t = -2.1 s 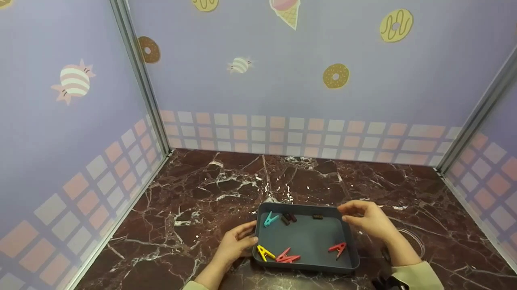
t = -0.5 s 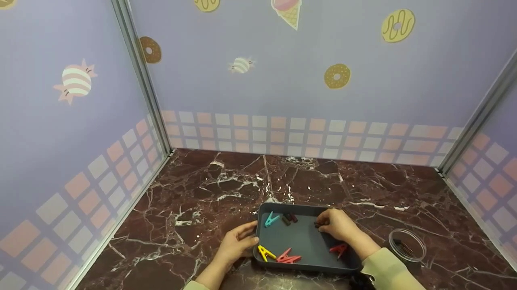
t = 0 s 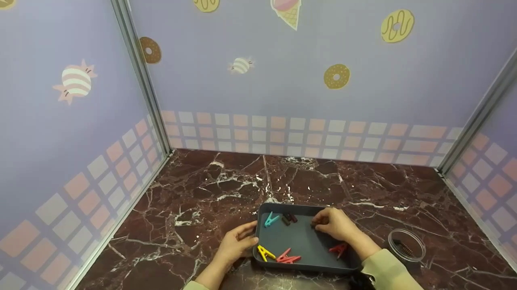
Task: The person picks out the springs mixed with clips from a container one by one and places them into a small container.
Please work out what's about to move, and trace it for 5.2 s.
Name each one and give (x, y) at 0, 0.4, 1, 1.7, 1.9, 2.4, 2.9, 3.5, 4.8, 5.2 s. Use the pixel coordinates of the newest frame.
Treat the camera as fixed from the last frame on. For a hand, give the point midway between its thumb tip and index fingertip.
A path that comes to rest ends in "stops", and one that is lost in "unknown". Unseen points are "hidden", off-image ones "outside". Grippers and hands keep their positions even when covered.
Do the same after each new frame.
short brown spring: (313, 225) (313, 224) (321, 222) (352, 221) (360, 222) (387, 228) (401, 238) (400, 238) hidden hidden
right hand: (312, 222) (311, 220) (318, 219) (348, 219) (356, 219) (381, 225) (397, 234) (395, 232) (365, 205) (339, 202)

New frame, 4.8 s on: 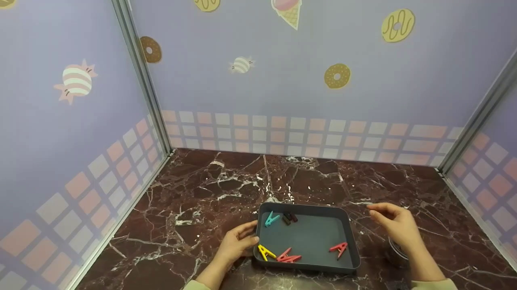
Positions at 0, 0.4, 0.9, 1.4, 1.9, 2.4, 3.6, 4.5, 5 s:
short red spring: (293, 217) (293, 217) (293, 217) (293, 217) (293, 217) (293, 217) (302, 215) (337, 214) (369, 221)
right hand: (365, 205) (339, 202) (310, 203) (299, 206) (293, 207) (290, 212) (299, 213) (334, 213) (367, 220)

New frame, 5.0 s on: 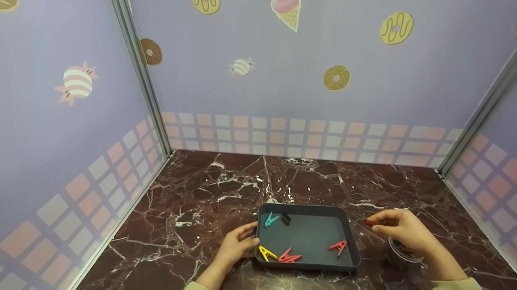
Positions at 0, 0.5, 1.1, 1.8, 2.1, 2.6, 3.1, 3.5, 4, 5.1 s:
short red spring: (369, 222) (397, 235) hidden hidden hidden hidden hidden hidden hidden hidden
right hand: (366, 221) (394, 233) (396, 235) (384, 222) (377, 216) (350, 203) (325, 199) (309, 198) (293, 202) (288, 213)

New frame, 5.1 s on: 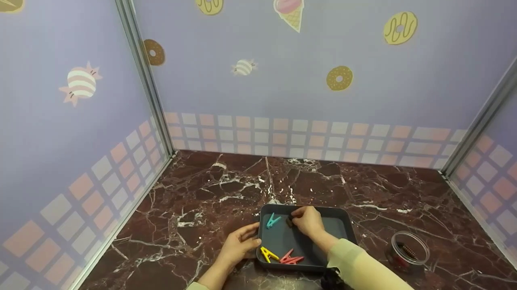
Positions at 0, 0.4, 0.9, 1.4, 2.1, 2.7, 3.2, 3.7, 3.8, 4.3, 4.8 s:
short black spring: (291, 217) (291, 218) (296, 216) (306, 212) (323, 212) (357, 221) (395, 229) (401, 240) (401, 241) hidden hidden
right hand: (290, 214) (292, 216) (296, 214) (302, 210) (319, 208) (356, 217) (391, 225) (399, 236) (399, 236) (399, 230) (388, 222)

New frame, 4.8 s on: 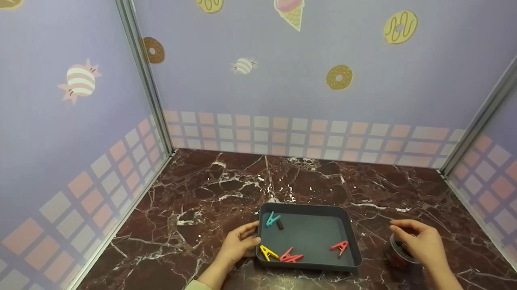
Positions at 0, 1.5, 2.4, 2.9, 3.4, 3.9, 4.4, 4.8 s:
short brown spring: (279, 225) (279, 225) (279, 225) (279, 225) (280, 224) (281, 223) (284, 222) (295, 218)
right hand: (387, 221) (326, 206) (294, 200) (278, 214) (276, 219) (277, 220) (281, 220) (292, 215)

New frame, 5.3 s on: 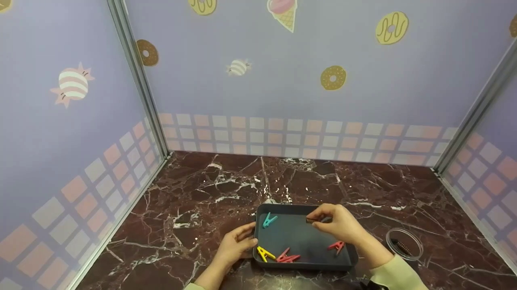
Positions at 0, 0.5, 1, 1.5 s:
short brown spring: (310, 221) (342, 225) (383, 229) (400, 241)
right hand: (306, 218) (338, 224) (378, 226) (395, 238)

